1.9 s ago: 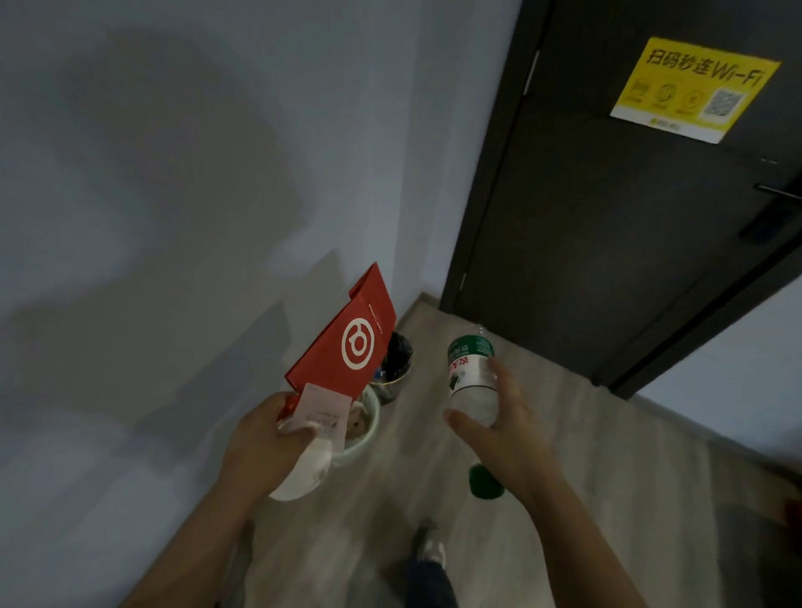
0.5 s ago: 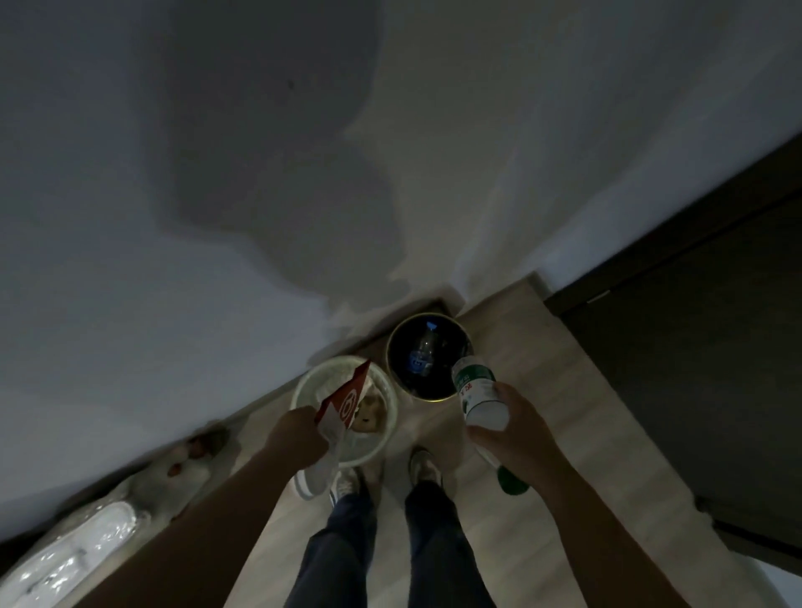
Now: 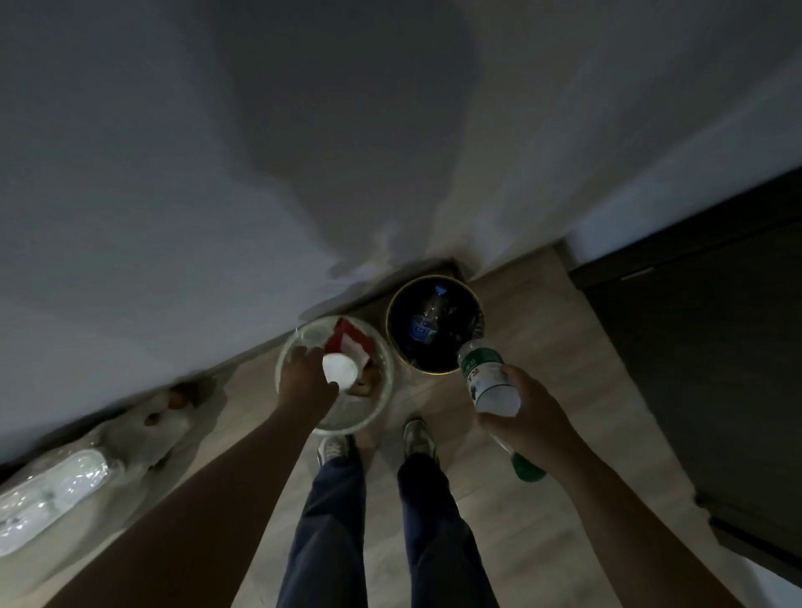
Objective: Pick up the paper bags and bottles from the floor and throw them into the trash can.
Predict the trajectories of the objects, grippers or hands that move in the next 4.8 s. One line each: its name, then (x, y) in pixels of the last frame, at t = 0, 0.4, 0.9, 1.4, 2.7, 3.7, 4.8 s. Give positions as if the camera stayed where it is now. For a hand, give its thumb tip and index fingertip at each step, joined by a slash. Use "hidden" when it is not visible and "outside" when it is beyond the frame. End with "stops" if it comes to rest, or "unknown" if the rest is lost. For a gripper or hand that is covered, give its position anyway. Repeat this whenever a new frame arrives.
red paper bag: (351, 343) (310, 346) stops
white paper cup: (338, 370) (367, 366) stops
clear bottle with green label: (494, 391) (473, 371) (458, 364) (482, 480) (465, 465) (490, 428) (460, 350)
left hand: (333, 383)/(322, 352) (333, 411)/(331, 390) (333, 401)/(331, 375) (371, 409)/(365, 381) (420, 459)/(421, 450) (432, 436)/(431, 427) (372, 447)/(370, 422)
right hand: (474, 413)/(495, 363) (460, 385)/(471, 352) (472, 346)/(480, 333) (513, 377)/(520, 357) (466, 485)/(484, 477) (488, 441)/(508, 439) (472, 434)/(485, 395)

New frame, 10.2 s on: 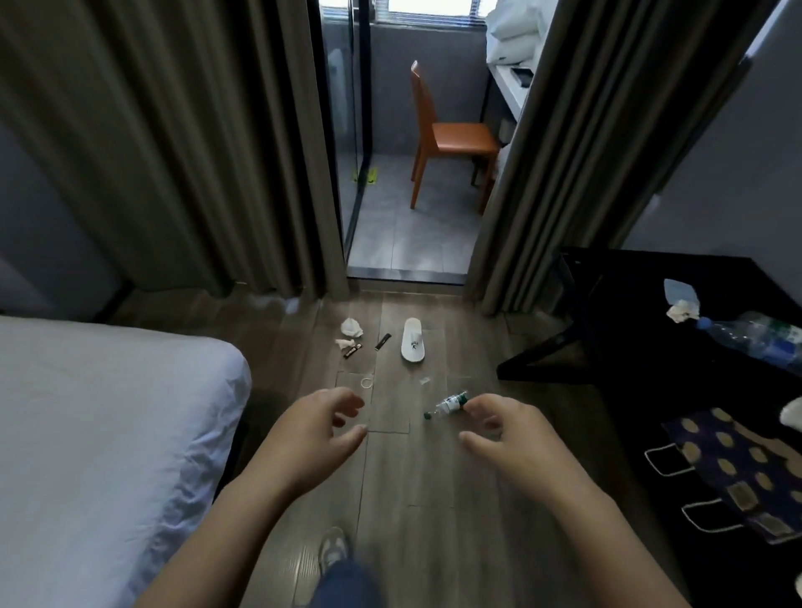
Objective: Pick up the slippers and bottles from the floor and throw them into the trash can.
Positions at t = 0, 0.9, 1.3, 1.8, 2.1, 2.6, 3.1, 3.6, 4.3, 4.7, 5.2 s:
clear bottle with green label: (447, 405) (447, 405) (447, 405) (447, 405) (447, 405) (446, 389) (432, 387) (435, 389) stops
small white ring: (367, 382) (367, 382) (367, 382) (367, 382) (367, 382) (367, 382) (367, 382) (368, 383) (381, 346) (386, 344) (394, 361)
black stick wrapper with orange ends: (382, 341) (382, 341) (382, 341) (382, 341) (382, 341) (382, 341) (382, 341) (382, 341) (382, 341) (386, 340) (400, 358)
left hand: (369, 425)/(369, 406) (392, 276)/(392, 273) (424, 279)/(423, 278) (415, 331)/(415, 331) (407, 357)/(408, 355) (398, 369)/(399, 367) (371, 376)/(372, 369) (370, 377)/(370, 376) (380, 343)/(378, 344) (388, 348)/(380, 343) (398, 363)/(395, 361)
right hand: (461, 433)/(460, 406) (447, 292)/(450, 286) (476, 291)/(481, 292) (456, 355)/(464, 360) (442, 390)/(451, 398) (436, 386)/(451, 382) (423, 384)/(437, 377) (426, 387)/(440, 380) (426, 380)/(441, 374) (426, 379)/(440, 374) (431, 381)/(446, 376)

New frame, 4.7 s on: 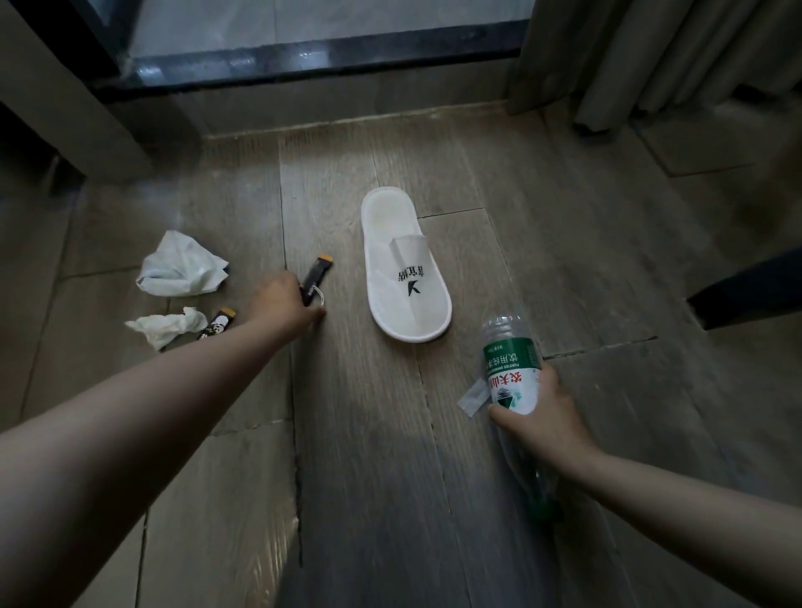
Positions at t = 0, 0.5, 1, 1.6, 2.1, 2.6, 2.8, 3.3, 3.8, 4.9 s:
clear bottle with green label: (519, 404) (539, 411) (577, 413) (571, 415) (574, 418) (538, 419) (504, 426) (385, 401) (335, 360) (335, 360)
small white ring: (313, 298) (352, 368) (410, 390) (476, 415) (469, 404) (396, 401) (340, 397) (217, 399) (194, 394) (181, 340)
black stick wrapper with orange ends: (313, 281) (370, 344) (479, 376) (490, 381) (467, 363) (390, 366) (334, 363) (220, 362) (206, 359) (206, 322)
black stick wrapper with white lettering: (215, 326) (215, 326) (215, 326) (215, 326) (215, 326) (215, 326) (215, 326) (215, 326) (201, 346) (202, 321)
left hand: (323, 309)/(294, 297) (367, 368)/(357, 369) (477, 390)/(462, 382) (474, 395)/(464, 379) (472, 385)/(457, 381) (400, 374)/(381, 390) (344, 373)/(321, 391) (226, 377)/(195, 394) (202, 381)/(175, 391) (196, 343)/(176, 342)
right hand: (488, 407)/(525, 369) (507, 411)/(549, 373) (543, 411)/(587, 380) (537, 414)/(584, 380) (540, 417)/(585, 384) (506, 426)/(544, 378) (474, 436)/(505, 375) (362, 424)/(374, 348) (316, 380)/(341, 323) (316, 376)/(344, 313)

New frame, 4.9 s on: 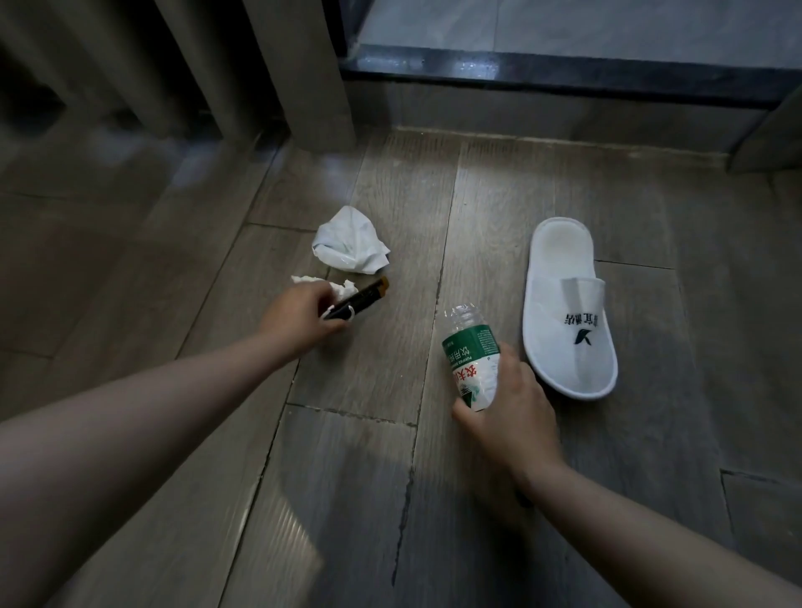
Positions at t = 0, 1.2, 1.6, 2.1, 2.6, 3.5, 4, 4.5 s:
clear bottle with green label: (481, 386) (480, 386) (478, 386) (482, 388) (625, 449) (707, 480) stops
small white ring: (341, 315) (351, 247) (364, 264) (382, 288) (439, 340) (589, 324) hidden hidden
black stick wrapper with orange ends: (360, 302) (353, 209) (353, 220) (378, 263) (439, 314) (586, 294) (581, 297) (580, 300)
black stick wrapper with white lettering: (352, 300) (346, 209) (346, 219) (367, 253) (424, 299) (565, 283) (561, 282) (558, 281)
small twisted white tissue: (328, 287) (357, 238) (335, 277) (361, 312) (409, 372) hidden hidden hidden
large crumpled white tissue: (351, 242) (368, 229) (370, 235) (397, 279) (464, 327) (608, 324) (593, 334) (598, 325)
left hand: (348, 320)/(332, 313) (360, 231)/(339, 231) (366, 246)/(344, 241) (393, 281)/(368, 263) (448, 335)/(426, 313) (608, 310)/(560, 273) (586, 323)/(575, 277) (645, 363)/(571, 276)
right hand: (456, 396)/(499, 339) (454, 395)/(498, 339) (454, 392)/(497, 336) (456, 400)/(490, 345) (590, 468)/(619, 410) (671, 479)/(716, 444) (668, 478)/(718, 437) (670, 477)/(726, 431)

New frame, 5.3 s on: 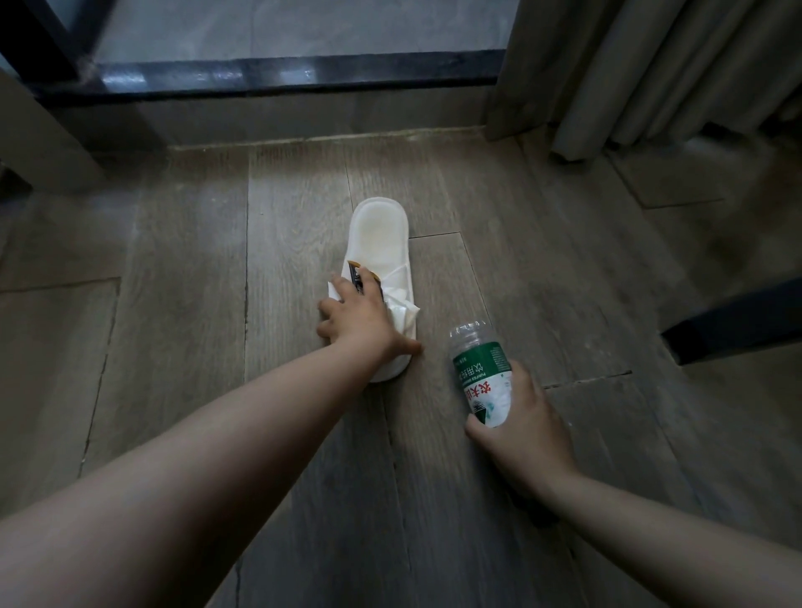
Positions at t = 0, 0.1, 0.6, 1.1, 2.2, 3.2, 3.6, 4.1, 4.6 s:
clear bottle with green label: (491, 404) (491, 403) (496, 404) (522, 388) outside hidden hidden hidden hidden
white disposable slipper: (380, 283) (381, 283) (373, 295) (354, 327) (381, 216) hidden hidden hidden hidden
black stick wrapper with orange ends: (375, 286) (376, 286) (363, 293) (327, 319) (321, 231) hidden hidden hidden hidden
black stick wrapper with white lettering: (356, 278) (356, 278) (341, 278) (300, 307) (254, 155) hidden hidden hidden hidden
large crumpled white tissue: (397, 308) (398, 308) (382, 310) (354, 322) (383, 298) hidden hidden hidden hidden
left hand: (424, 349)/(362, 267) (424, 348)/(363, 268) (406, 339)/(363, 284) (373, 352)/(354, 318) (449, 337)/(337, 228) unknown
right hand: (465, 415)/(507, 358) (466, 416)/(507, 359) (468, 420)/(499, 367) (485, 388)/(520, 352) (780, 411)/outside unknown

